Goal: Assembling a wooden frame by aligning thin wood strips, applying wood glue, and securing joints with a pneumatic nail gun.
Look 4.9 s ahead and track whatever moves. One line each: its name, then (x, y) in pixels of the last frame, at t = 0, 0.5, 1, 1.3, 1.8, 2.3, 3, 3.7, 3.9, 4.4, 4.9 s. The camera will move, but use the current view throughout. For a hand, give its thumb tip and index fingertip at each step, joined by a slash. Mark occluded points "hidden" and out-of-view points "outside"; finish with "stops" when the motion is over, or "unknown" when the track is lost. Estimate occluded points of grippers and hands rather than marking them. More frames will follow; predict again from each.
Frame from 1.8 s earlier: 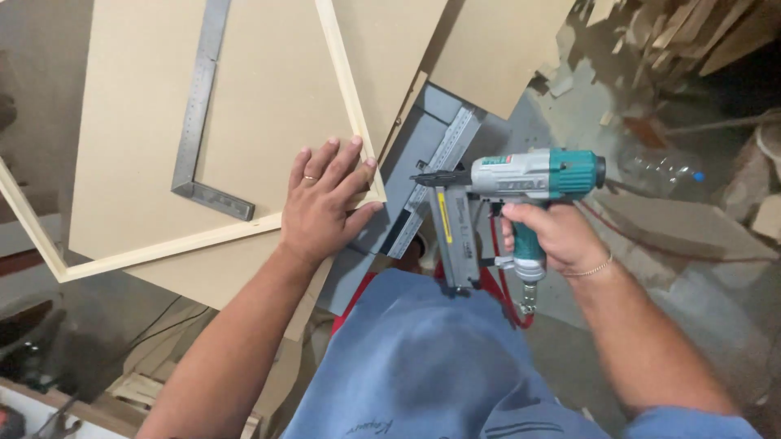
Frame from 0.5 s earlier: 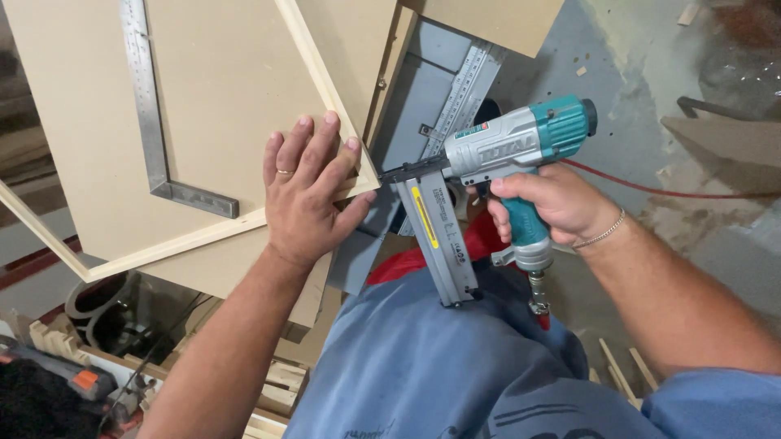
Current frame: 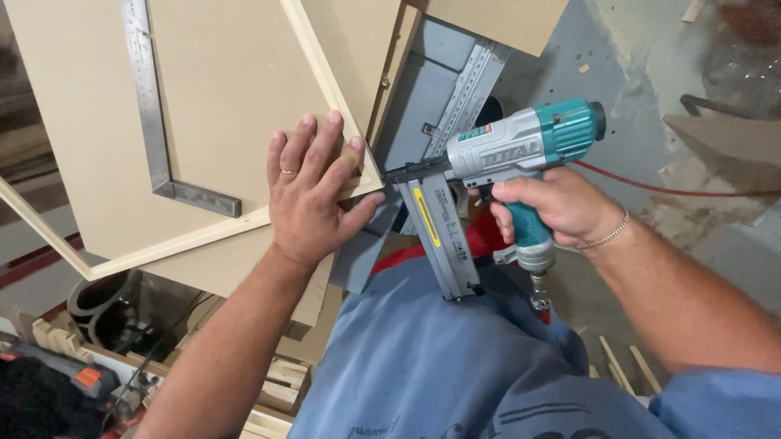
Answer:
teal and silver pneumatic nail gun: (503, 166) (552, 142) (639, 115) outside outside outside stops
short mitered wood strip: (318, 63) (329, 65) outside outside outside outside outside outside outside (239, 113) outside
three-sided wooden frame: (222, 230) (222, 230) (222, 230) (222, 230) (222, 230) (222, 230) (211, 233) (228, 246) (248, 241) (224, 284) (224, 284)
left hand: (386, 192)/(363, 140) (389, 199)/(358, 142) (387, 204)/(361, 146) (393, 204)/(365, 142) (396, 203)/(368, 141) (405, 199)/(360, 139) (407, 219)/(330, 186) (357, 229)/(347, 218) (383, 213)/(368, 200) (346, 279)/(317, 239) outside
right hand: (490, 187)/(502, 226) (543, 170)/(529, 173) (602, 187)/(610, 151) (602, 56)/outside outside (439, 65)/(410, 34) (357, 158)/(354, 142) (390, 131)/(342, 142) (363, 141)/(329, 142) (269, 285)/(239, 286) outside

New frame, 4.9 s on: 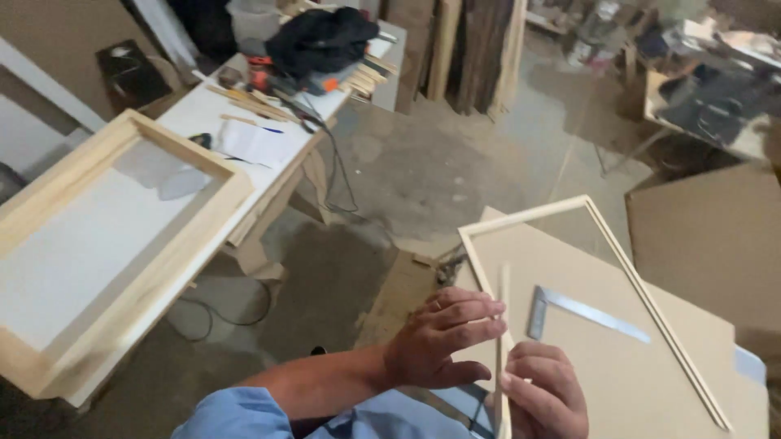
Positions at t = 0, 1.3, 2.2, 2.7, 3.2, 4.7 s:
short mitered wood strip: (503, 348) (217, 240) (224, 217) (310, 262) (389, 337) (425, 377)
red-handled needle-nose pliers: hidden (304, 107) (341, 193) (371, 292) (477, 385) outside
left hand: (487, 379)/(502, 328) (224, 249)/(212, 249) (215, 224)/(229, 229) (304, 267)/(314, 265) (429, 362)/(427, 334) (460, 418)/(463, 378)
right hand: (488, 398)/(500, 376) (304, 118)/(304, 120) (348, 195)/(335, 197) (360, 306)/(355, 296) (468, 395)/(462, 370) outside

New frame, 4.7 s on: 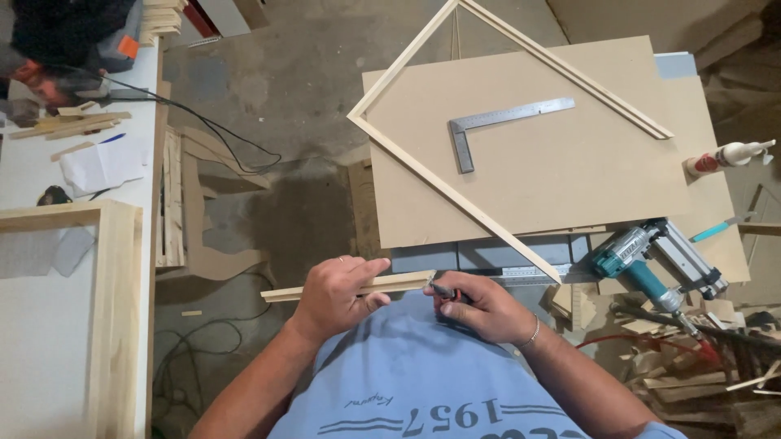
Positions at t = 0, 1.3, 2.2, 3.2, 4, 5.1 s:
short mitered wood strip: (348, 288) (341, 271) (336, 265) (339, 265) (328, 285) (113, 228)
red-handled needle-nose pliers: (444, 293) (444, 321) (440, 306) (433, 299) (451, 263) (336, 229)
left hand: (391, 303)/(388, 266) (445, 322)/(396, 309) (441, 306)/(393, 292) (436, 312)/(388, 295) (402, 279)/(385, 274) (202, 185)/(201, 204)
right hand: (437, 307)/(432, 306) (417, 332)/(442, 326) (426, 319)/(424, 314) (423, 314)/(415, 290) (438, 273)/(445, 281) (361, 240)/(362, 232)

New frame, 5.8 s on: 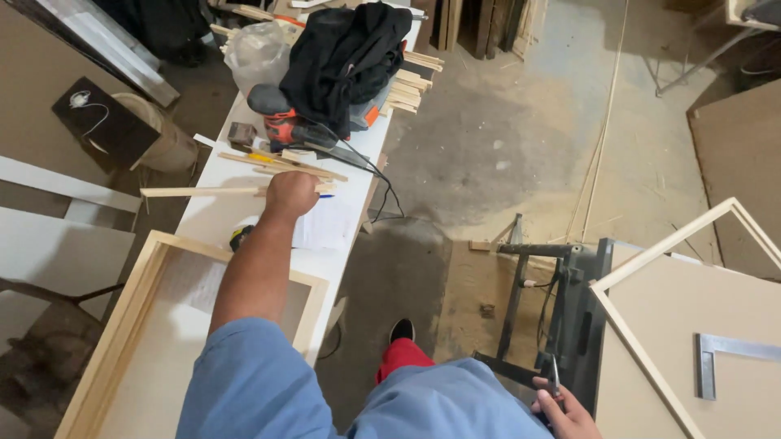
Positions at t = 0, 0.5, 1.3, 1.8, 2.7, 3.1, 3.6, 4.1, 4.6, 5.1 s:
short mitered wood strip: (238, 191) (222, 318) (247, 328) (537, 319) outside outside outside outside outside outside
three-sided wooden frame: (653, 378) (653, 378) (653, 378) (653, 378) (638, 380) (609, 361) (621, 350) (645, 365) (648, 347) (651, 341)
red-handled needle-nose pliers: (553, 383) (423, 281) (316, 228) stops
left hand: (314, 191)/(316, 187) (314, 281)/(304, 286) (341, 330)/(342, 325) (572, 419)/(577, 414) outside outside outside outside outside outside
right hand: (542, 391)/(535, 380) (416, 295)/(418, 271) (386, 294)/(381, 288) (573, 429)/(568, 427) outside outside outside outside outside outside

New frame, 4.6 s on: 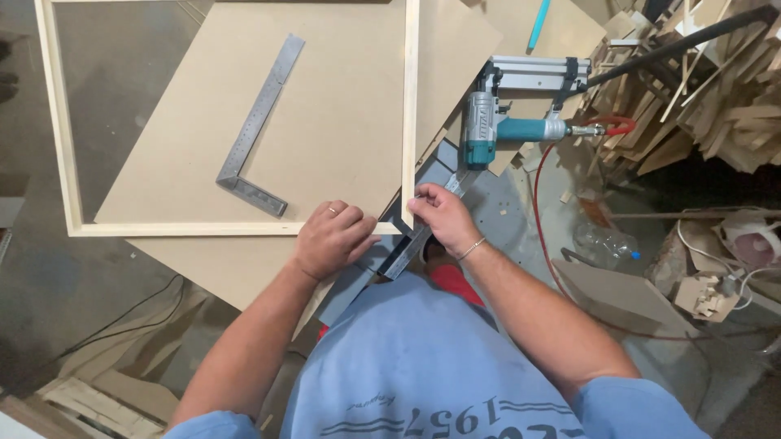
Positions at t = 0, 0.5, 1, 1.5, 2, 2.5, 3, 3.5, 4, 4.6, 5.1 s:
short mitered wood strip: (410, 104) (409, 110) (407, 124) (400, 128) (399, 131) (393, 135) (390, 135) (391, 135) (390, 135) (390, 122) (392, 121)
three-sided wooden frame: (232, 228) (227, 221) (225, 219) (223, 218) (218, 210) (218, 209) (219, 209) (220, 210) (222, 213) stops
left hand: (378, 234)/(372, 224) (377, 231)/(368, 227) (381, 230)/(366, 229) (377, 226)/(366, 225) (373, 221)/(358, 222) (373, 223)/(364, 220) (376, 226)/(387, 183) (385, 232)/(396, 186) stops
right hand: (408, 199)/(408, 192) (407, 200)/(406, 194) (402, 205)/(400, 200) (395, 204)/(394, 198) (390, 199)/(397, 197) (389, 200)/(396, 200) (391, 201)/(396, 203) (389, 205)/(392, 211) (391, 205)/(391, 207) (401, 220)/(389, 215) (390, 234)/(390, 218)

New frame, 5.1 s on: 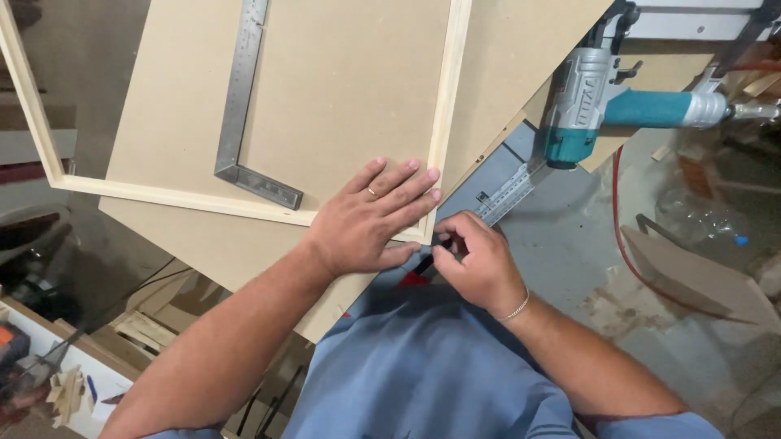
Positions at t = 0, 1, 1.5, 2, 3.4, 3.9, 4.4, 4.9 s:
teal and silver pneumatic nail gun: (608, 95) (608, 95) (611, 83) hidden (531, 269) (531, 268) (526, 264) (526, 263)
short mitered wood strip: (448, 95) (446, 102) (452, 73) (452, 107) (446, 128) (446, 132) stops
left hand: (420, 248)/(443, 194) (419, 245)/(443, 195) (418, 251)/(445, 197) (436, 256)/(444, 196) (426, 238)/(447, 191) (430, 241)/(449, 191) (436, 247)/(448, 191) (440, 248)/(449, 191)
right hand: (432, 248)/(434, 226) (418, 244)/(434, 241) (622, 143)/(641, 82) unknown

